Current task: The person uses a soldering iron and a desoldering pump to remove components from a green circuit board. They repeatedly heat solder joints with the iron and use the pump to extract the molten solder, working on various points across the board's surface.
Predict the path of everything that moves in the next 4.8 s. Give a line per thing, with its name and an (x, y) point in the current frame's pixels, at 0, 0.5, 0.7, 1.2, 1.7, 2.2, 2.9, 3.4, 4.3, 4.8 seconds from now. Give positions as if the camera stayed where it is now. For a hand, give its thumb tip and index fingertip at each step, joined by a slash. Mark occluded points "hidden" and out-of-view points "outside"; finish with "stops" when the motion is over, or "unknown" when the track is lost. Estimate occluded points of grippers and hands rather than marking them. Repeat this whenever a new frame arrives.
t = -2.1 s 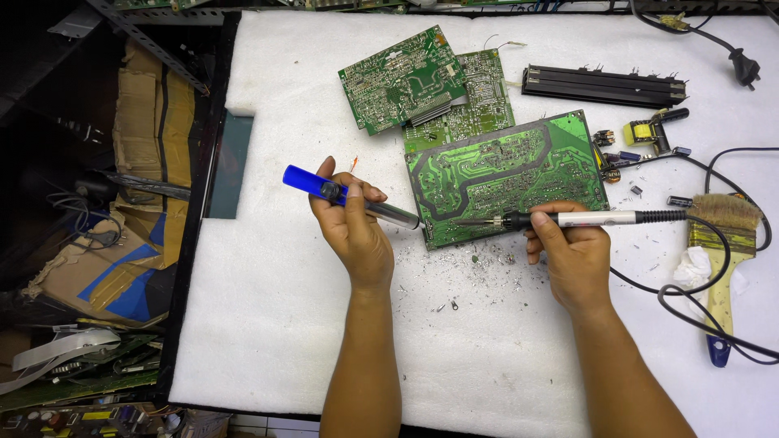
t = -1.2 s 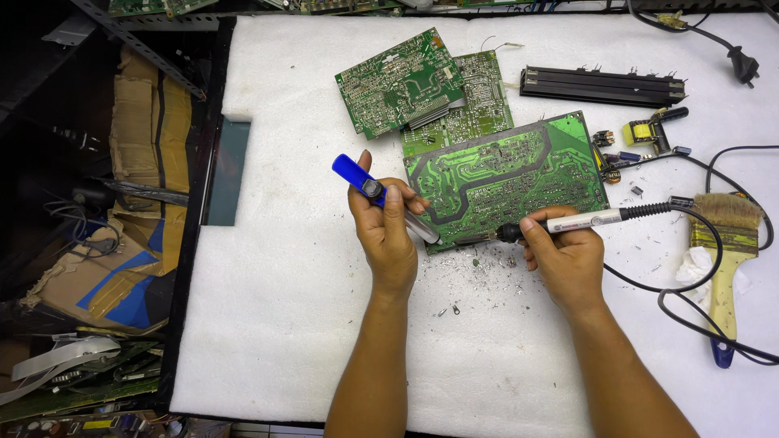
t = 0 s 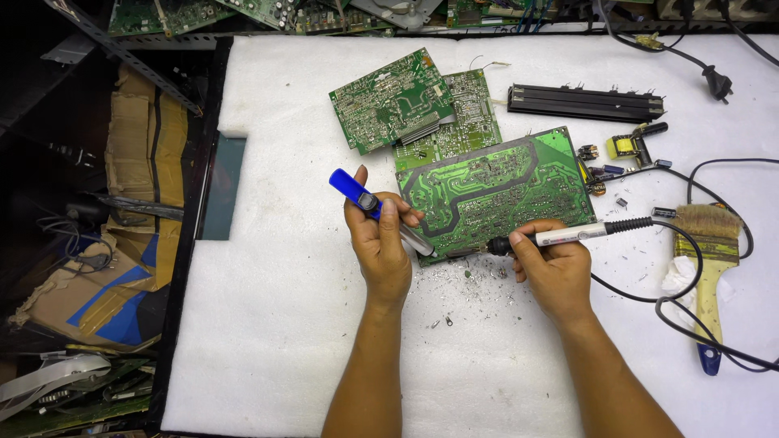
blue and silver desoldering pump: (382, 214) (383, 214) (383, 213) (380, 212) (375, 212) (378, 214) (417, 220) (340, 242) (363, 233) (366, 234)
white and black soldering iron: (548, 238) (545, 236) (546, 237) (543, 235) (544, 239) (544, 243) (593, 229) (556, 236) (548, 236) (545, 243)
left hand: (385, 204)/(363, 173) (386, 203)/(362, 173) (384, 202)/(360, 172) (380, 201)/(357, 170) (372, 200)/(349, 171) (378, 202)/(354, 173) (436, 220)/(415, 185) (291, 230)/(348, 238) (340, 221)/(353, 191) (355, 220)/(362, 199)
right hand: (516, 239)/(518, 238) (515, 238)/(518, 238) (517, 238)/(518, 239) (511, 243)/(516, 235) (509, 252)/(514, 238) (504, 254)/(511, 240) (559, 232)/(562, 217) (521, 241)/(521, 233) (514, 242)/(517, 234) (502, 246)/(511, 240)

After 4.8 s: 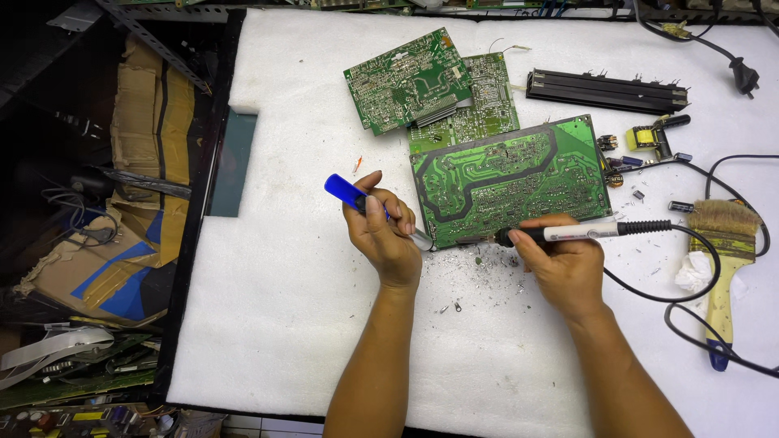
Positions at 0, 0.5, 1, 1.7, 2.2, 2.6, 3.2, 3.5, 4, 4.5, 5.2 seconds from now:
blue and silver desoldering pump: (380, 214) (377, 216) (390, 213) (366, 214) (345, 213) (373, 208) (384, 207) (384, 206) (383, 206) (383, 205) (396, 207)
white and black soldering iron: (560, 232) (560, 241) (575, 223) (579, 226) (551, 269) (537, 322) (528, 323) (525, 320) (519, 327) (499, 334) (520, 321)
left hand: (370, 200)/(377, 178) (371, 201)/(376, 180) (384, 200)/(384, 177) (316, 214)/(371, 191) (328, 197)/(308, 168) (357, 201)/(363, 171) (382, 200)/(386, 172) (381, 199)/(386, 171) (381, 198)/(385, 171) (382, 198)/(386, 171) (402, 194)/(391, 170)
right hand: (515, 233)/(525, 228) (509, 239)/(519, 231) (535, 225)/(538, 218) (541, 226)/(542, 223) (502, 257)/(509, 238) (499, 297)/(507, 283) (494, 297)/(500, 286) (491, 296)/(497, 284) (485, 301)/(494, 290) (475, 304)/(481, 295) (490, 299)/(500, 289)

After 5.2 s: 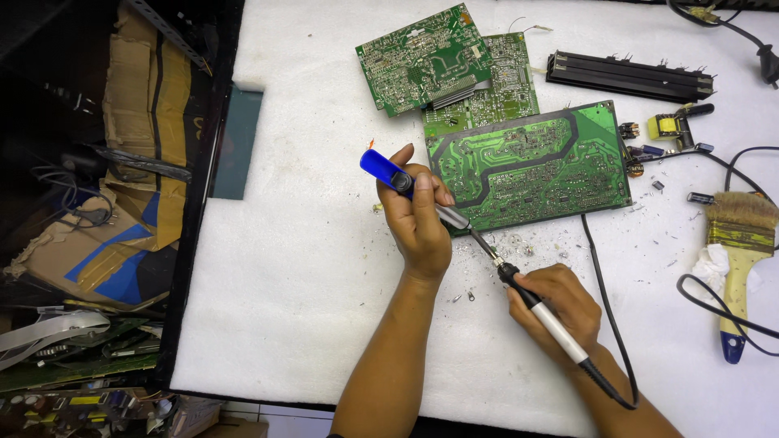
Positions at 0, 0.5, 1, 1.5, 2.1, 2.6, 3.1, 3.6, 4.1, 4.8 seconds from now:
blue and silver desoldering pump: (415, 192) (427, 194) (366, 196) (373, 185) (376, 173) (398, 181) stops
white and black soldering iron: (539, 311) (578, 291) (594, 276) (561, 290) (586, 210) (606, 232) (582, 243) (567, 245) (562, 242) (559, 248)
left hand: (423, 178)/(411, 152) (427, 176)/(420, 150) (329, 172)/(342, 143) (361, 173)/(347, 142) (374, 157)/(343, 130) (398, 163)/(387, 137) (409, 164)/(400, 142) (402, 163)/(396, 145) stops
right hand: (507, 289)/(520, 279) (548, 274)/(558, 259) (555, 262)/(556, 250) (529, 271)/(538, 252) (564, 197)/(546, 207) (578, 217)/(567, 220) (548, 232)/(545, 233) (535, 234)/(530, 232) (525, 236)/(525, 231) (514, 243)/(520, 232)

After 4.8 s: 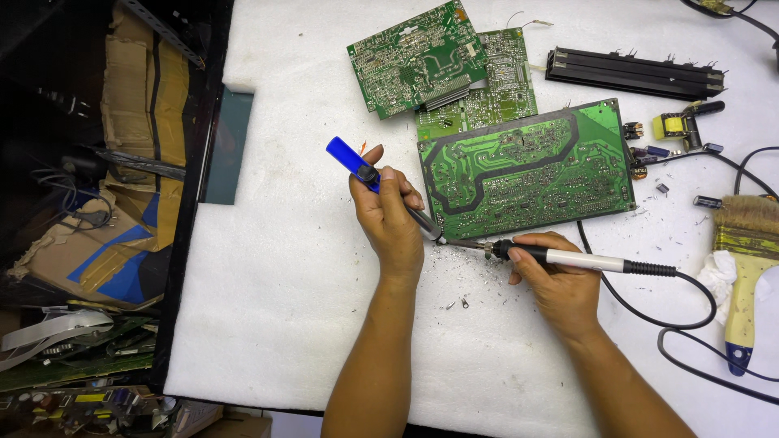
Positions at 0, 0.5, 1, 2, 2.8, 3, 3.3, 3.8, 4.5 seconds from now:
blue and silver desoldering pump: (386, 191) (374, 192) (375, 191) (374, 193) (387, 196) (412, 194) (352, 216) (343, 204) (396, 193)
white and black soldering iron: (556, 257) (555, 258) (555, 257) (553, 257) (567, 245) (585, 240) (599, 236) (624, 232) (599, 235)
left hand: (387, 172)/(382, 152) (376, 173)/(371, 154) (377, 173)/(372, 155) (375, 175)/(371, 155) (389, 177)/(385, 159) (426, 186)/(423, 162) (279, 219)/(358, 218) (315, 184)/(321, 160) (386, 177)/(389, 156)
right hand: (510, 251)/(516, 239) (509, 250)/(514, 240) (511, 250)/(517, 241) (507, 250)/(514, 240) (537, 235)/(530, 231) (561, 228)/(547, 226) (585, 219)/(564, 220) (606, 212)/(594, 209) (562, 227)/(557, 225)

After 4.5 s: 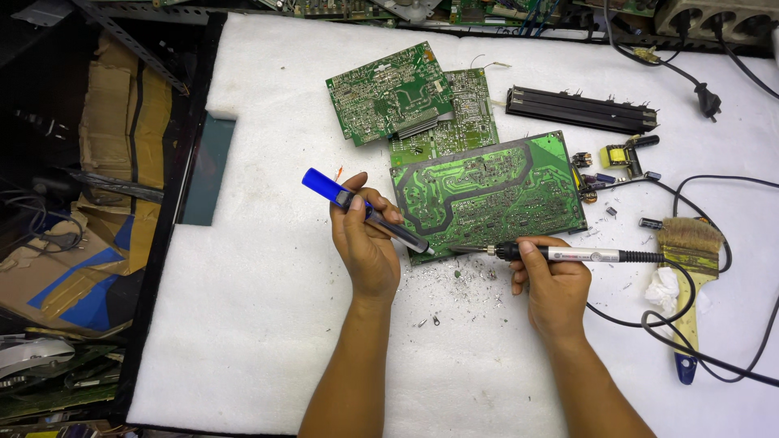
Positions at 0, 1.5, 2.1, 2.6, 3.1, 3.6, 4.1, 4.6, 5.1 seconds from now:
blue and silver desoldering pump: (368, 214) (375, 211) (377, 213) (384, 212) (390, 217) (353, 224) (362, 218) stops
white and black soldering iron: (555, 253) (549, 253) (546, 256) (561, 247) (566, 247) (551, 252) (547, 252) (545, 264) (542, 272)
left hand: (358, 199)/(361, 180) (370, 197)/(369, 177) (371, 199)/(372, 180) (384, 201)/(382, 181) (391, 205)/(392, 182) (333, 199)/(331, 172) (331, 201)/(344, 177) (336, 197)/(345, 179) (336, 196)/(344, 178)
right hand: (523, 246)/(518, 244) (512, 247)/(514, 242) (506, 249)/(509, 243) (535, 236)/(530, 236) (537, 236)/(533, 236) (517, 245)/(516, 243) (513, 249)/(513, 245) (499, 263)/(509, 248) (498, 274)/(506, 256)

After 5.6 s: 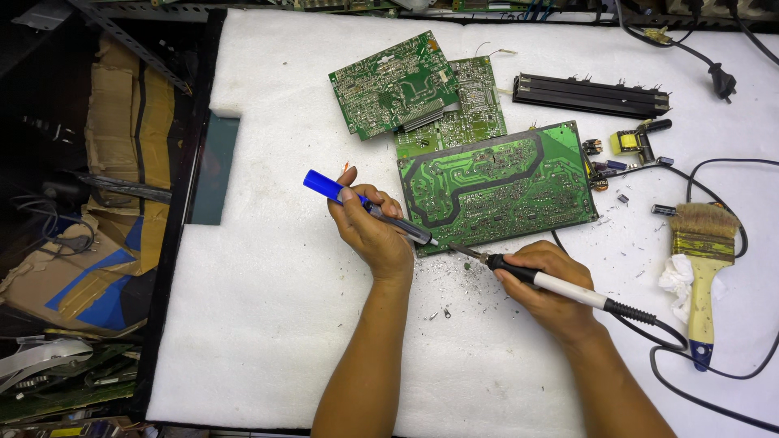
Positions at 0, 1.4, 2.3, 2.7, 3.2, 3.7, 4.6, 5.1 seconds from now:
blue and silver desoldering pump: (370, 211) (360, 218) (368, 215) (373, 213) (373, 213) (380, 214) (346, 227) (350, 218)
white and black soldering iron: (545, 281) (575, 248) (563, 248) (561, 248) (561, 242) stops
left hand: (346, 191)/(353, 174) (299, 220)/(362, 193) (341, 196)/(351, 177) (349, 194)/(360, 178) (353, 193)/(361, 179) (365, 196)/(369, 180) (281, 227)/(350, 226) (332, 205)/(331, 182)
right hand: (497, 269)/(505, 258) (540, 237)/(537, 234) (524, 240)/(524, 237) (520, 243)/(520, 238) (517, 242)/(519, 234) (517, 246)/(518, 234) (531, 236)/(527, 231) (527, 238)/(523, 233)

